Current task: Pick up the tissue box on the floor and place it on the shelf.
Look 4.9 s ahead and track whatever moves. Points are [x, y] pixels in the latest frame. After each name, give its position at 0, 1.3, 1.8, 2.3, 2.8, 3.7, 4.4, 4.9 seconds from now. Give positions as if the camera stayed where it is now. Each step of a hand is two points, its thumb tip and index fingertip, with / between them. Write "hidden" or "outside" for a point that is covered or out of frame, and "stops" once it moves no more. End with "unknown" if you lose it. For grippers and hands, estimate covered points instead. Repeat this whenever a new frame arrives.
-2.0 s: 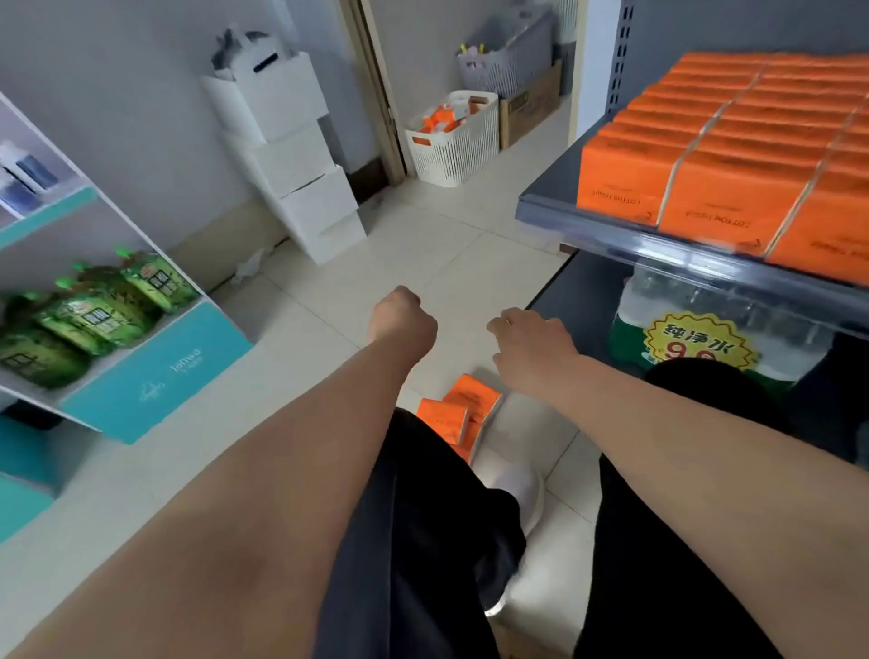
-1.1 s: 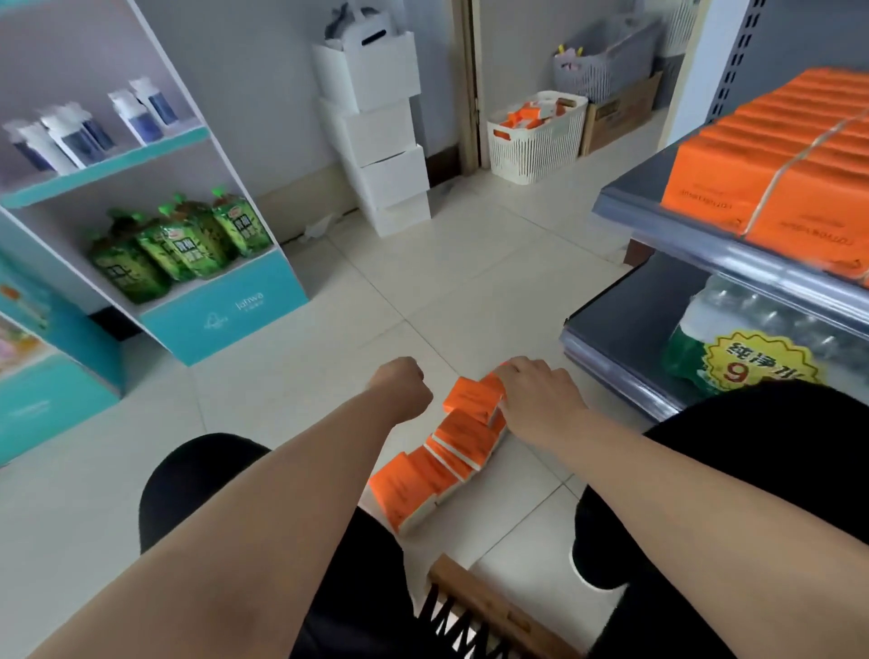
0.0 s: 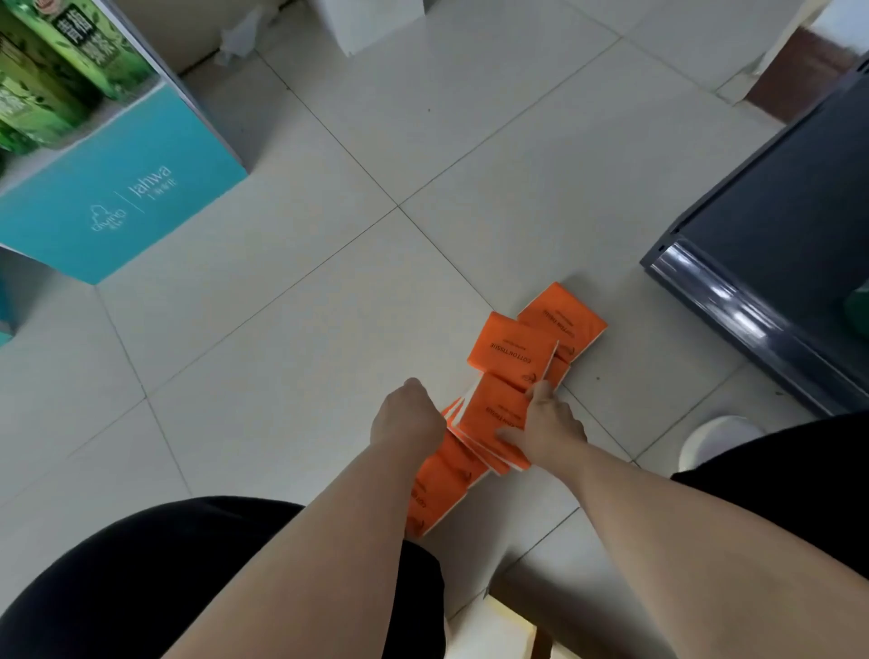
orange tissue pack: [494, 419] [564, 452] [568, 428] [736, 324] hidden outside outside outside
orange tissue pack: [475, 446] [502, 437] [504, 426] [630, 295] hidden outside outside outside
left hand: [418, 409]/[417, 392] [492, 418]/[501, 382] [470, 415]/[474, 393] [574, 317]/[565, 256] unknown
right hand: [495, 429]/[534, 389] [584, 463]/[578, 425] [589, 442]/[587, 412] [778, 402]/[810, 315] unknown

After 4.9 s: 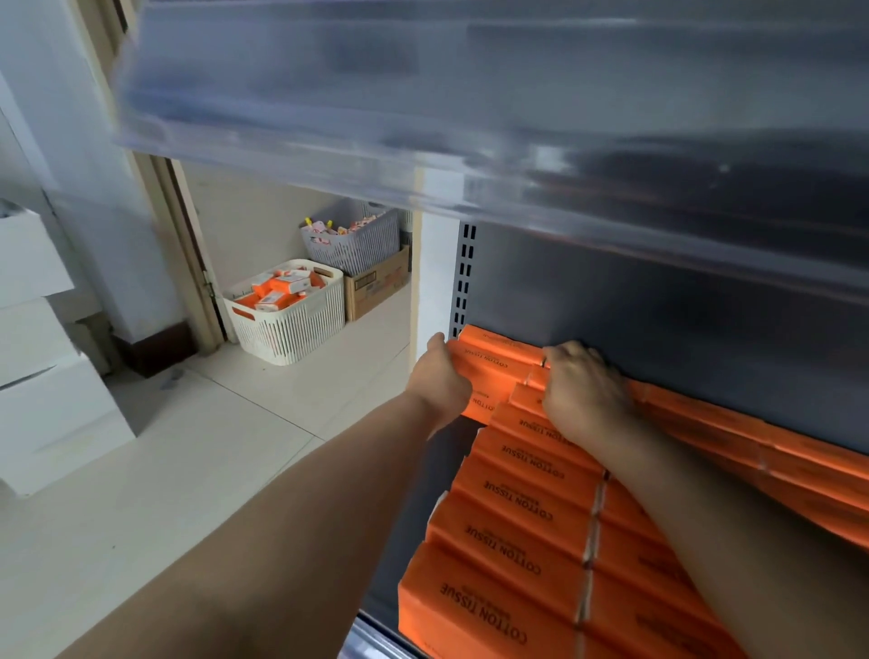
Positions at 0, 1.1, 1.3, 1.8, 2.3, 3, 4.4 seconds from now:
orange tissue pack: outside outside outside outside outside outside [365, 394]
orange tissue pack: outside outside outside outside outside outside [258, 479]
left hand: [447, 377]/[449, 340] [144, 627]/[192, 528] outside outside outside outside [238, 477]/[233, 437]
right hand: [561, 375]/[548, 343] [238, 557]/[262, 508] outside outside outside outside [383, 402]/[385, 352]

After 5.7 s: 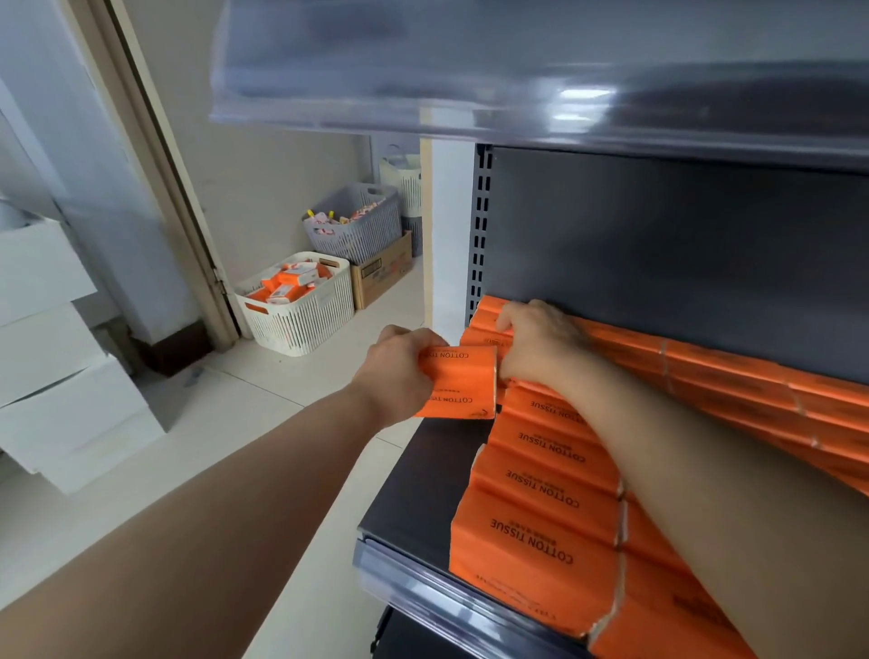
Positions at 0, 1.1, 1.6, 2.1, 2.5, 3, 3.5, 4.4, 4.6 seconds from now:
orange tissue pack: [458, 382] [482, 377] stops
left hand: [419, 373]/[446, 341] [408, 409]/[395, 339] outside/[167, 646] outside outside outside outside outside outside
right hand: [506, 357]/[497, 320] [494, 347]/[490, 324] [248, 641]/[258, 584] outside outside outside outside outside outside

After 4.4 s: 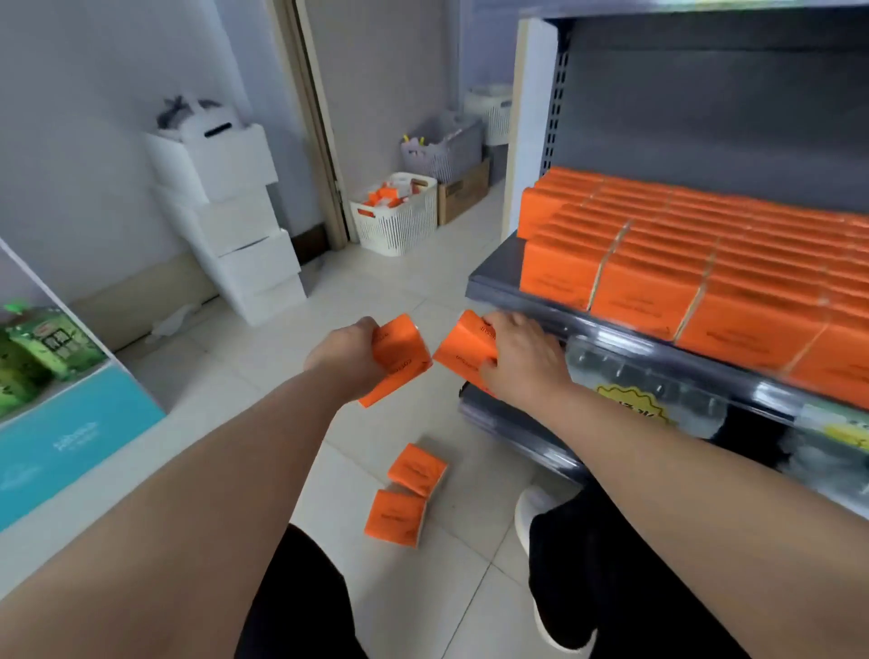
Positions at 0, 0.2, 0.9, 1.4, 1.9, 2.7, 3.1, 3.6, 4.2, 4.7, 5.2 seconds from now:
orange tissue pack: [468, 348] [511, 257] [524, 173] [517, 217] [532, 227] [540, 214] stops
orange tissue pack: [395, 357] [451, 273] [477, 157] [461, 194] [479, 196] [527, 227] [537, 229] [506, 238] stops
left hand: [385, 361]/[378, 339] [420, 284]/[414, 259] [464, 179]/[455, 166] [444, 213]/[441, 197] [467, 210]/[463, 193] [508, 217]/[519, 205] [511, 223]/[524, 209] [434, 238]/[447, 211] [373, 429]/[378, 420] [384, 458]/[383, 444] [400, 507]/[405, 482]
right hand: [487, 357]/[484, 320] [535, 259]/[533, 216] [535, 170]/[543, 150] [527, 207]/[517, 187] [558, 211]/[543, 197] [581, 211]/[578, 199] [599, 221]/[583, 192] [503, 216]/[494, 199] [438, 428]/[433, 418] [420, 471]/[431, 452] [441, 466]/[449, 451]

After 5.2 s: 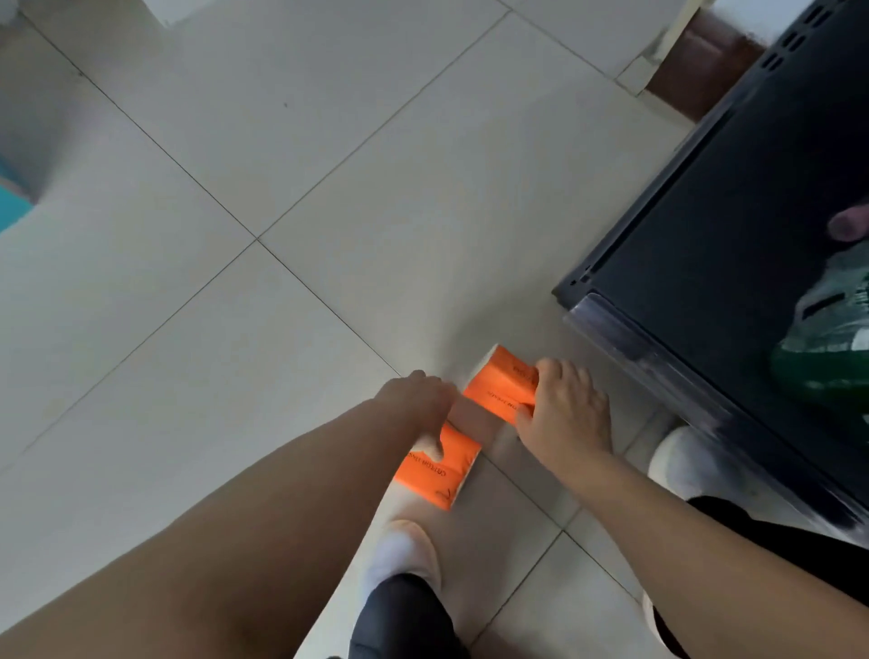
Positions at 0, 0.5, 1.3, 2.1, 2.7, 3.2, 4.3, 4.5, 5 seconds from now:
orange tissue pack: [504, 385] [499, 415] [625, 410] hidden hidden hidden hidden hidden hidden
orange tissue pack: [440, 465] [430, 485] [430, 326] hidden hidden hidden hidden hidden hidden
left hand: [440, 453]/[449, 398] [402, 454]/[412, 434] [413, 349]/[398, 266] unknown
right hand: [520, 398]/[537, 369] [518, 454]/[522, 421] [639, 433]/[674, 363] unknown

